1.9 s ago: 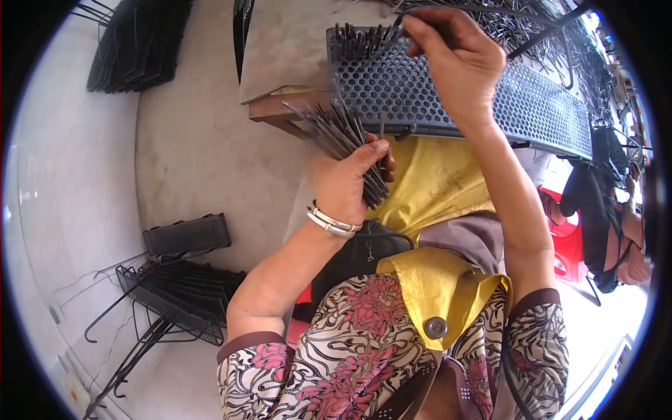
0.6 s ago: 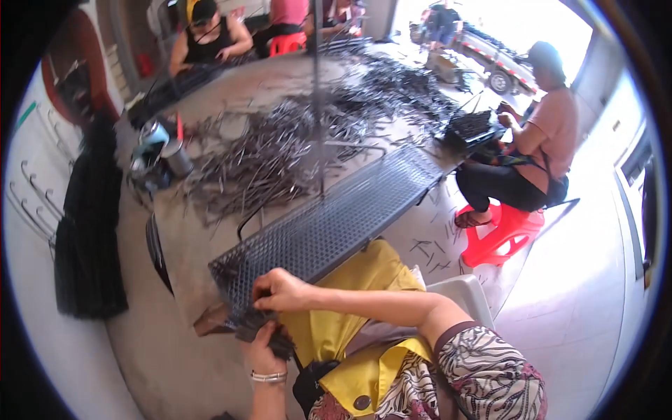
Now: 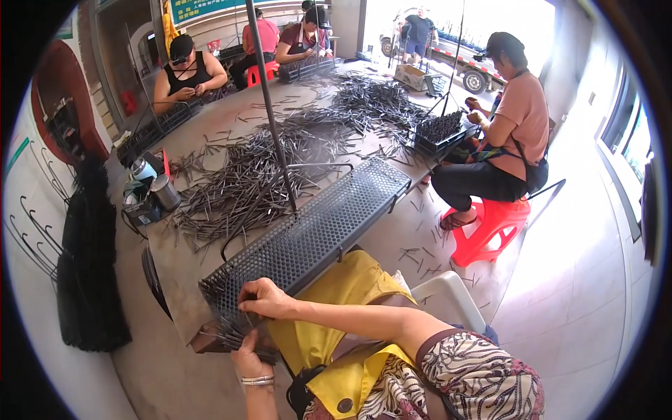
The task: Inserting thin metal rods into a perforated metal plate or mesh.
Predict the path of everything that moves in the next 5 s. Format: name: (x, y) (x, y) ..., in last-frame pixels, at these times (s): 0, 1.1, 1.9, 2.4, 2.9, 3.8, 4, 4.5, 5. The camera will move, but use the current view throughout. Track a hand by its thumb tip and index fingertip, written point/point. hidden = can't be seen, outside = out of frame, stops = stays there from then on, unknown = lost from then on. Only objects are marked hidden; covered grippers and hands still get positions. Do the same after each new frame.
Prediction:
bundle of thin metal rods: (244, 342) (242, 344) (248, 349) (258, 338) (258, 338) (257, 337) (256, 337) (254, 335) (256, 349)
thin metal rod: (248, 317) (249, 318) (236, 293) (227, 276) (221, 278) hidden hidden hidden hidden
left hand: (256, 334)/(248, 325) (251, 332)/(247, 327) (259, 343)/(253, 337) (273, 331)/(266, 326) (273, 330)/(268, 328) (275, 327)/(268, 327) (274, 328)/(267, 328) (274, 328)/(267, 326) (268, 341)/(261, 332)
right hand: (241, 308)/(241, 306) (242, 307)/(243, 304) (239, 279)/(240, 278) (232, 260)/(232, 255) (223, 268)/(221, 263) (234, 265)/(234, 265) (229, 252)/(231, 251) (237, 295)/(234, 285) (260, 328)/(257, 322)

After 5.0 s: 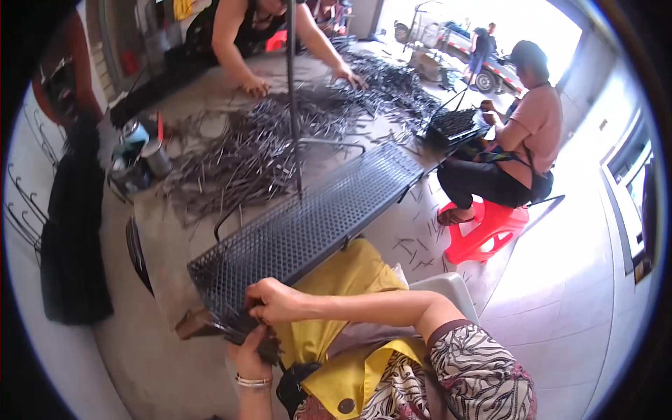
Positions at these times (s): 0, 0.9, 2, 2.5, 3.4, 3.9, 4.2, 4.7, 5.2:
bundle of thin metal rods: (248, 335) (254, 324) stops
thin metal rod: hidden (259, 247) (225, 245) hidden hidden hidden hidden hidden hidden
thin metal rod: hidden hidden hidden (263, 296) (218, 247) hidden hidden hidden hidden
thin metal rod: hidden hidden hidden hidden hidden (260, 306) (261, 301) (222, 246) hidden
left hand: (261, 327)/(254, 316) (272, 317)/(268, 317) (275, 317)/(269, 316) (278, 318)/(274, 316) (277, 317)/(271, 316) (280, 318)/(277, 316) (276, 316)/(278, 317) (275, 317)/(273, 316) (274, 316)/(270, 314)
right hand: (254, 313)/(251, 306) (265, 225)/(265, 221) (232, 246)/(230, 239) (253, 273)/(254, 274) (223, 243)/(228, 237) (255, 295)/(252, 291) (257, 283)/(254, 281) (226, 221)/(225, 218) (232, 272)/(229, 265)

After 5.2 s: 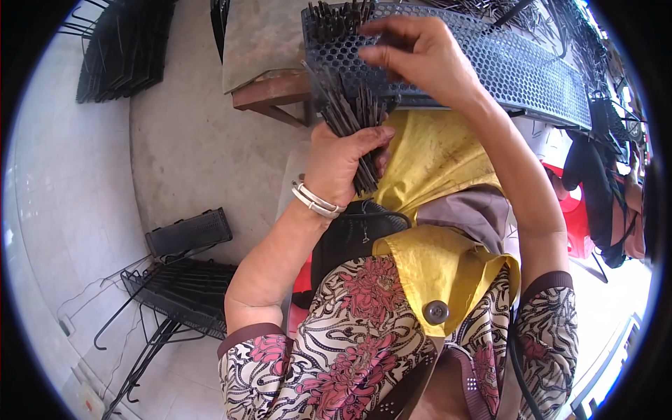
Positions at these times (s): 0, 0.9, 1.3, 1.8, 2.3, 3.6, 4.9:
thin metal rod: hidden (381, 11) (357, 12) hidden hidden hidden hidden
thin metal rod: hidden hidden hidden (371, 103) (367, 35) (319, 14) hidden
left hand: (389, 133)/(383, 128) (388, 131)/(385, 127) (385, 129)/(384, 128) (390, 132)/(385, 129) (383, 126)/(382, 124) (381, 126)/(379, 122) (374, 125)/(376, 118)
right hand: (369, 47)/(367, 37) outside (366, 14)/(371, 11) (373, 78)/(377, 86) (404, 1)/(404, 11) (334, 7)/(345, 6) (348, 40)/(358, 35)

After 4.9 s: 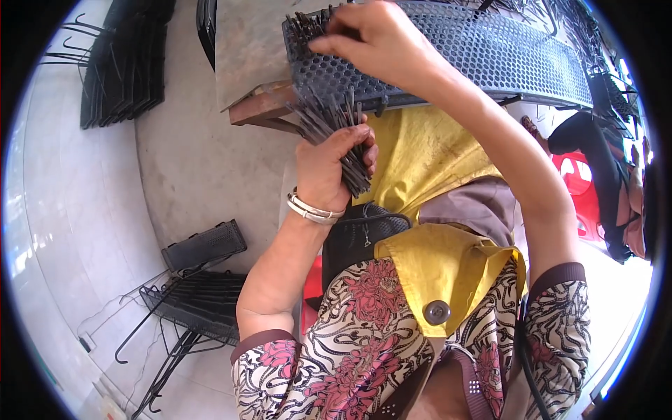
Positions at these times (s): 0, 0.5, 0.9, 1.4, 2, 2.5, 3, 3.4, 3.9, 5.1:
thin metal rod: hidden (356, 102) (359, 84) (334, 29) (306, 28) hidden hidden hidden hidden hidden
thin metal rod: hidden hidden hidden hidden hidden hidden (359, 35) (325, 26) hidden hidden
left hand: (362, 128)/(364, 122) (362, 122)/(366, 123) (355, 118)/(358, 122) (355, 121)/(357, 126) (357, 122)/(357, 126) (356, 121)/(357, 124) (357, 122)/(359, 122) (348, 116)/(354, 123) (364, 120)/(366, 128) (359, 121)/(356, 114)
right hand: (325, 48)/(335, 42) (355, 80)/(360, 82) (360, 49)/(363, 57) outside (314, 29)/(334, 25) (331, 67)/(336, 50) (367, 10)/(368, 9) (331, 27)/(331, 16) (330, 56)/(334, 51) (338, 91)/(335, 86)

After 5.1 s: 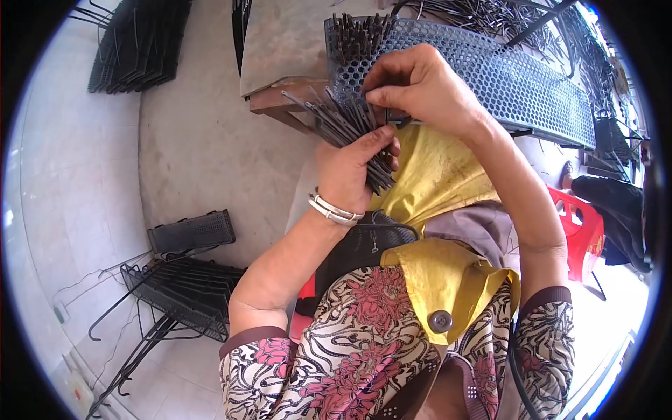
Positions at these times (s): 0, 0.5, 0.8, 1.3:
thin metal rod: (371, 113) (387, 27) (371, 30) (357, 51)
right hand: (372, 96)/(369, 90) (403, 20)/(408, 17) (387, 15)/(388, 6) (364, 51)/(365, 44)

